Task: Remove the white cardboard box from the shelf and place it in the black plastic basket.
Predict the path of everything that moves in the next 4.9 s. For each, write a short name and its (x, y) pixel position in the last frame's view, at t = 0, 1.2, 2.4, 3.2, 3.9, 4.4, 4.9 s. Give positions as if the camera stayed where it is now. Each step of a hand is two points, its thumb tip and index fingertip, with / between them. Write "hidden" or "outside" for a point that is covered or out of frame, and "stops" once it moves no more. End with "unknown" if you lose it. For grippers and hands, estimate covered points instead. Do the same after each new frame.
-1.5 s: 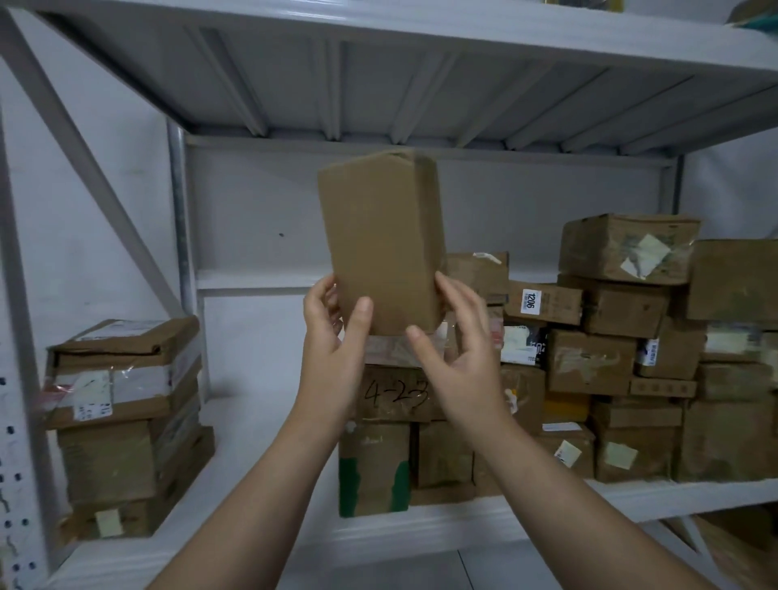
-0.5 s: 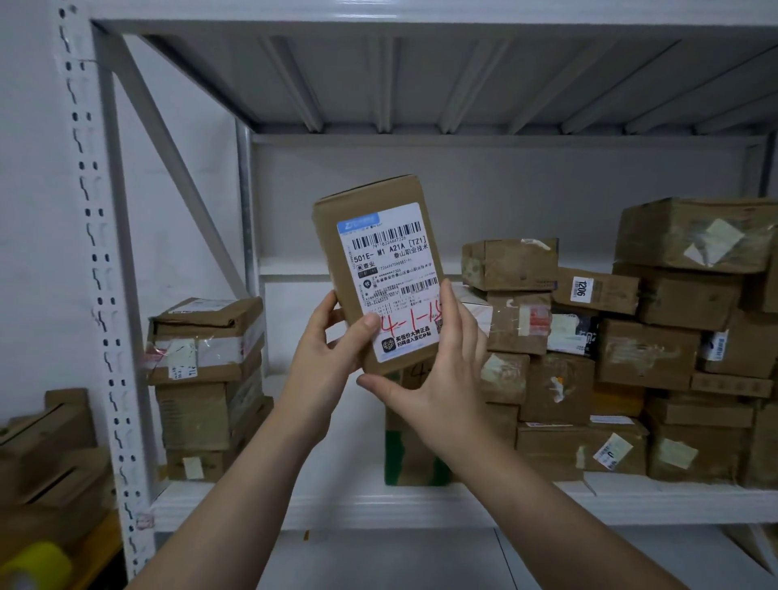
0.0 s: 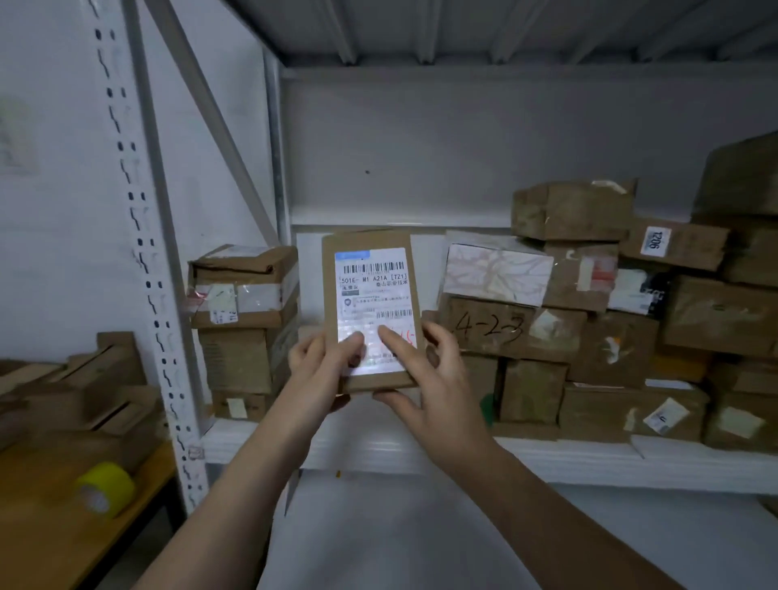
small brown cardboard box with blue-cornered label: (371, 310) (279, 373) (291, 365) stops
white patterned cardboard box: (496, 270) (496, 270) (495, 275) (425, 209) (406, 186) (402, 205) (410, 216)
left hand: (357, 330)/(361, 322) (265, 407)/(275, 390) (483, 252)/(470, 233) (399, 243)/(374, 223) (373, 253)/(325, 219) (350, 268)/(329, 240) (343, 271)/(322, 237)
right hand: (375, 388)/(383, 323) (307, 409)/(310, 369) (511, 288)/(539, 243) (460, 264)/(470, 231) (354, 268)/(418, 206) (425, 262)/(442, 209) (421, 274)/(441, 228)

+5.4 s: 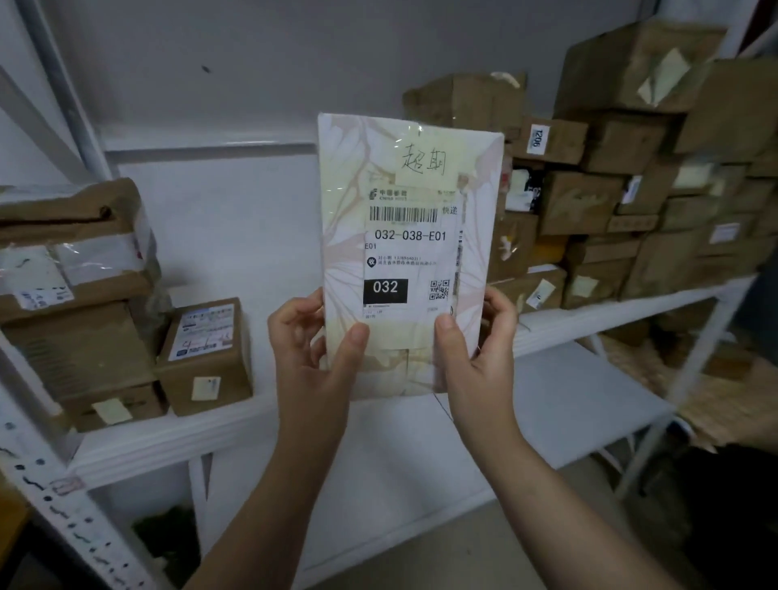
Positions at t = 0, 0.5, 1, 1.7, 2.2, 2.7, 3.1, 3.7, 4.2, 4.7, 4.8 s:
white patterned cardboard box: (407, 255) outside outside outside outside outside outside outside outside outside outside
left hand: (361, 328)/(321, 298) outside/(763, 432) outside outside outside outside/(769, 520) outside/(754, 540) outside/(766, 536) outside outside outside
right hand: (441, 320)/(468, 287) outside outside outside outside outside outside outside outside outside outside

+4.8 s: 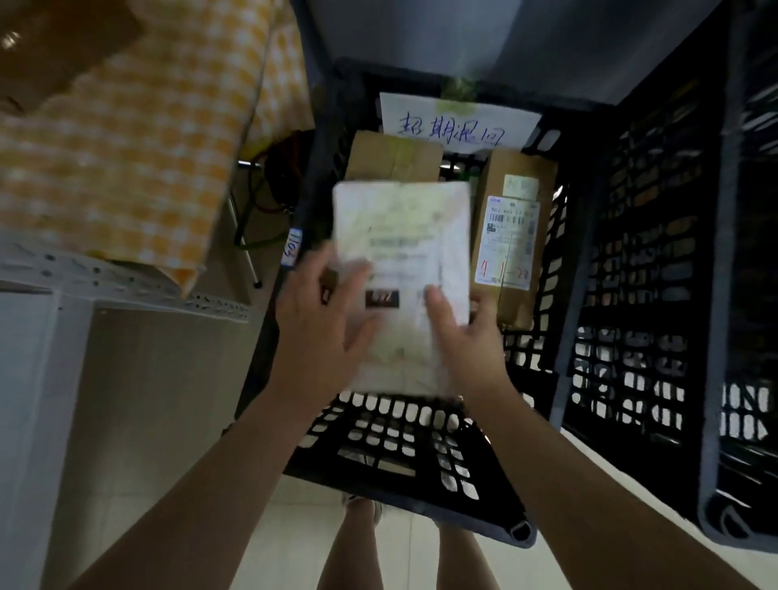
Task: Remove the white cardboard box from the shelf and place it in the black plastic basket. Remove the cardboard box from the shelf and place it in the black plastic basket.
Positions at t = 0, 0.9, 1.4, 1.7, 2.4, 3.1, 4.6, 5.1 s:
white patterned cardboard box: (401, 286) (374, 155) hidden hidden hidden hidden hidden hidden
left hand: (388, 312)/(366, 262) (362, 254)/(374, 206) (305, 440)/(291, 357) unknown
right hand: (422, 291)/(450, 289) (420, 226)/(430, 204) (487, 350)/(468, 278) unknown

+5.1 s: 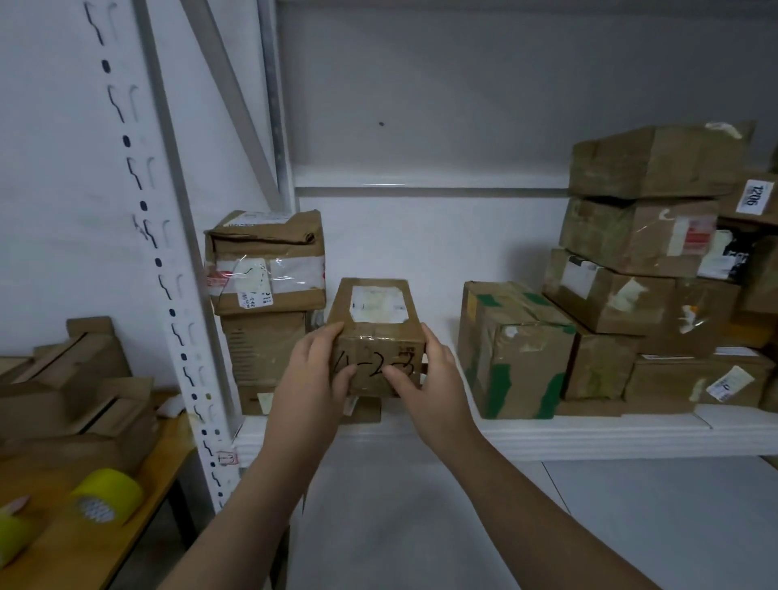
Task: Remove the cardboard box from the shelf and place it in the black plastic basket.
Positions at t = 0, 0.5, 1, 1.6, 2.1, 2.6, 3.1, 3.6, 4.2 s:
brown cardboard box marked 4-2-3: (376, 335) (357, 331) (363, 337) stops
cardboard box with green tape: (515, 349) (515, 349) (515, 349) (500, 331) (474, 340) (476, 350) (479, 358) (506, 408) outside
left hand: (354, 365)/(340, 317) (332, 370)/(323, 332) (461, 398)/(458, 367) (565, 364)/(516, 333) (510, 396)/(452, 362) (452, 405)/(436, 368) (455, 421)/(436, 385) (451, 480)/(442, 433) outside
right hand: (386, 363)/(412, 317) (361, 361)/(386, 319) (528, 373)/(518, 354) (563, 402)/(549, 340) (525, 396)/(536, 362) (522, 424)/(551, 357) (530, 439)/(558, 371) (542, 519)/(595, 441) outside

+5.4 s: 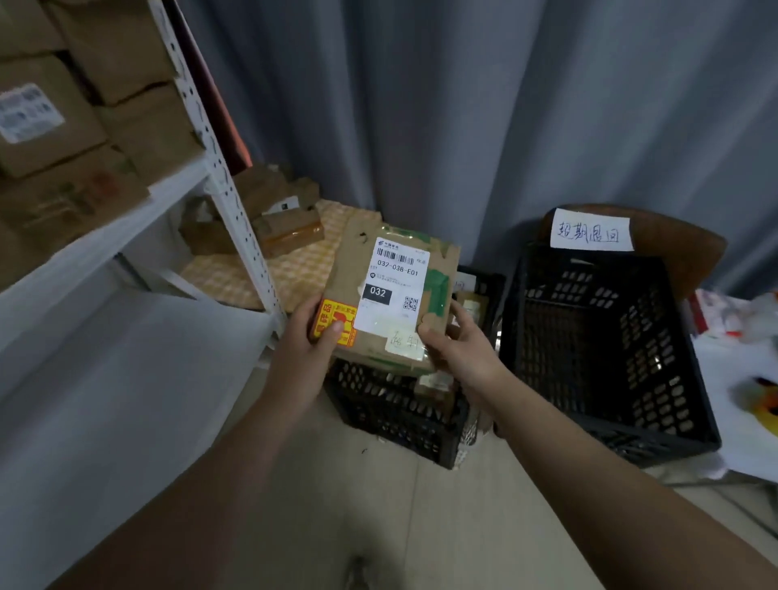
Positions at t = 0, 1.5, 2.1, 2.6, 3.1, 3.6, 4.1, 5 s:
cardboard box with green tape: (387, 292) (394, 373) (390, 385) (389, 382) (389, 378) (389, 378) hidden hidden
left hand: (344, 316)/(329, 289) (381, 384)/(378, 354) (376, 400)/(384, 379) (374, 383)/(377, 374) (348, 363)/(358, 346) (290, 302)/(283, 283) outside unknown
right hand: (417, 330)/(439, 298) (406, 390)/(415, 377) (401, 396)/(404, 377) (412, 401)/(405, 382) (413, 355)/(406, 348) (354, 268)/(339, 257) outside unknown

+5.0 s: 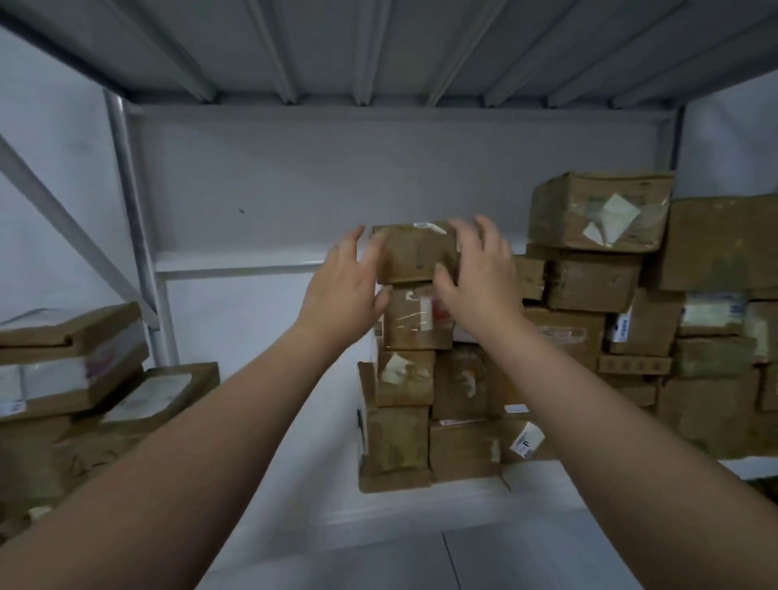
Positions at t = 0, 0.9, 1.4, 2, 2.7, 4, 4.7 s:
brown cardboard box with blue print: (415, 252) (374, 208) (323, 201) (295, 251) (277, 272) (110, 377) (124, 379)
left hand: (389, 286)/(380, 229) (350, 234)/(345, 219) (345, 272)/(259, 210) (326, 284)/(261, 242) (254, 316)/(232, 278) (84, 404)/(91, 371) (283, 379)/(289, 354)
right hand: (439, 260)/(453, 216) (393, 258)/(407, 237) (340, 250)/(348, 227) (356, 263)/(355, 237) (322, 308)/(340, 261) (136, 391)/(183, 344) (348, 356)/(349, 338)

